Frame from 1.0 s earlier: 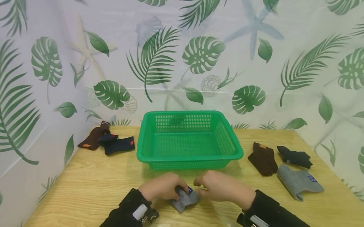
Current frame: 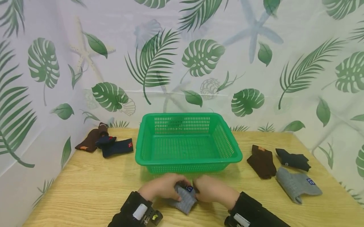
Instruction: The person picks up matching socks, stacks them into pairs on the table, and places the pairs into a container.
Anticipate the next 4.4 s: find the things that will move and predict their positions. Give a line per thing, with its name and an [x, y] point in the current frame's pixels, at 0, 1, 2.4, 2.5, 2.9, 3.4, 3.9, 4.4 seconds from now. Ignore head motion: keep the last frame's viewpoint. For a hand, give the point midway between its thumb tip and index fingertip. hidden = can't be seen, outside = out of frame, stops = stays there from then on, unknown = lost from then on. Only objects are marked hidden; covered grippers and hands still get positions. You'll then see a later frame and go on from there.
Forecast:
gray sock with blue logo: [184, 198] [185, 195] [184, 192] [184, 190] [181, 184] [182, 185] [183, 193] [179, 189]
left hand: [190, 186] [180, 181] [171, 180] [170, 177] [167, 172] [164, 175] [173, 189] [187, 201]
right hand: [202, 187] [209, 185] [210, 180] [210, 180] [210, 175] [213, 178] [207, 188] [185, 201]

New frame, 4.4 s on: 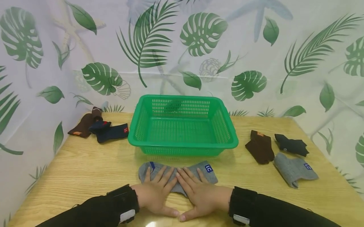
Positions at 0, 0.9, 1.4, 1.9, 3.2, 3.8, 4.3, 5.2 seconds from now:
gray sock with blue logo: [178, 177] [179, 180] [174, 184] stops
gray sock with blue logo: [294, 170] [294, 170] [281, 175] [270, 180] [191, 165] [187, 161] [187, 164] [185, 168]
left hand: [185, 187] [169, 183] [172, 173] [178, 170] [192, 151] [184, 145] [174, 148] [178, 149]
right hand: [184, 187] [203, 179] unknown

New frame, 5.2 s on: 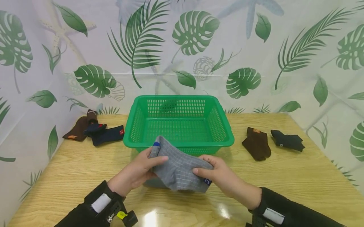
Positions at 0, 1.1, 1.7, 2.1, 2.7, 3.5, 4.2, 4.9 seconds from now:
gray sock with blue logo: [180, 168] [182, 167] [181, 171] [179, 173] [180, 175] [178, 175] [178, 177] [177, 178]
left hand: [174, 149] [157, 160] [157, 163] [156, 164] [156, 164] [187, 189] [183, 184] [173, 171]
right hand: [198, 165] [210, 154] [212, 156] [213, 158] [210, 159] [187, 189] [189, 186] [193, 176]

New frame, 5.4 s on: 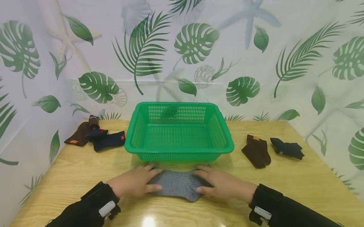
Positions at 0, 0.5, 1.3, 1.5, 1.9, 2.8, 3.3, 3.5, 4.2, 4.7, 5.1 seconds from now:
gray sock with blue logo: hidden hidden [170, 196] [168, 181] [170, 140] hidden hidden hidden hidden [170, 146] [170, 146]
gray sock with blue logo: [178, 184] [179, 184] [181, 187] [182, 170] [179, 131] [176, 125] [177, 136] stops
left hand: [169, 172] [149, 174] [156, 164] [154, 150] [151, 114] [158, 113] [160, 125] [161, 126] [172, 145] [174, 129] [135, 112]
right hand: [200, 174] [215, 172] [211, 165] [213, 147] [210, 114] [199, 114] [203, 124] [203, 126] [189, 146] [188, 135] [198, 138]

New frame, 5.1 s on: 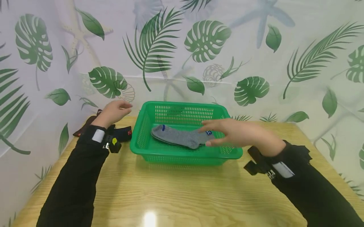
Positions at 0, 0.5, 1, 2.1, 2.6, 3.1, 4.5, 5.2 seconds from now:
navy sock with red logo: [121, 134] [120, 141] [138, 175] [186, 180] [186, 181] [185, 179] [190, 181] [190, 181]
navy sock with red logo: [301, 152] [301, 152] [301, 152] [301, 152] [301, 152] [301, 152] [301, 152] [284, 159]
left hand: [142, 109] [126, 136] [143, 168] [168, 162] [172, 165] [184, 196] [181, 176] [179, 182]
right hand: [206, 137] [213, 177] [214, 187] [215, 194] [205, 185] [199, 205] unknown

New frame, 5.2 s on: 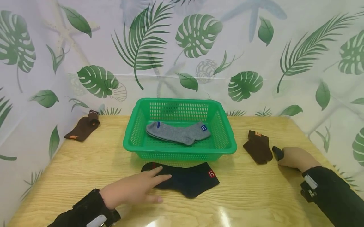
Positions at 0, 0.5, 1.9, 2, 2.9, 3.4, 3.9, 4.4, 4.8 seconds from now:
navy sock with red logo: [279, 153] [231, 191] [185, 182] [184, 180] [196, 148] [191, 143] [189, 150] [184, 167] [181, 174]
left hand: [175, 181] [186, 178] [189, 167] [189, 164] [191, 173] [158, 145] [154, 143] [156, 159] [159, 161]
right hand: [279, 157] [229, 179] [193, 164] [188, 166] [210, 128] [234, 128] [237, 140] [224, 164] [218, 170]

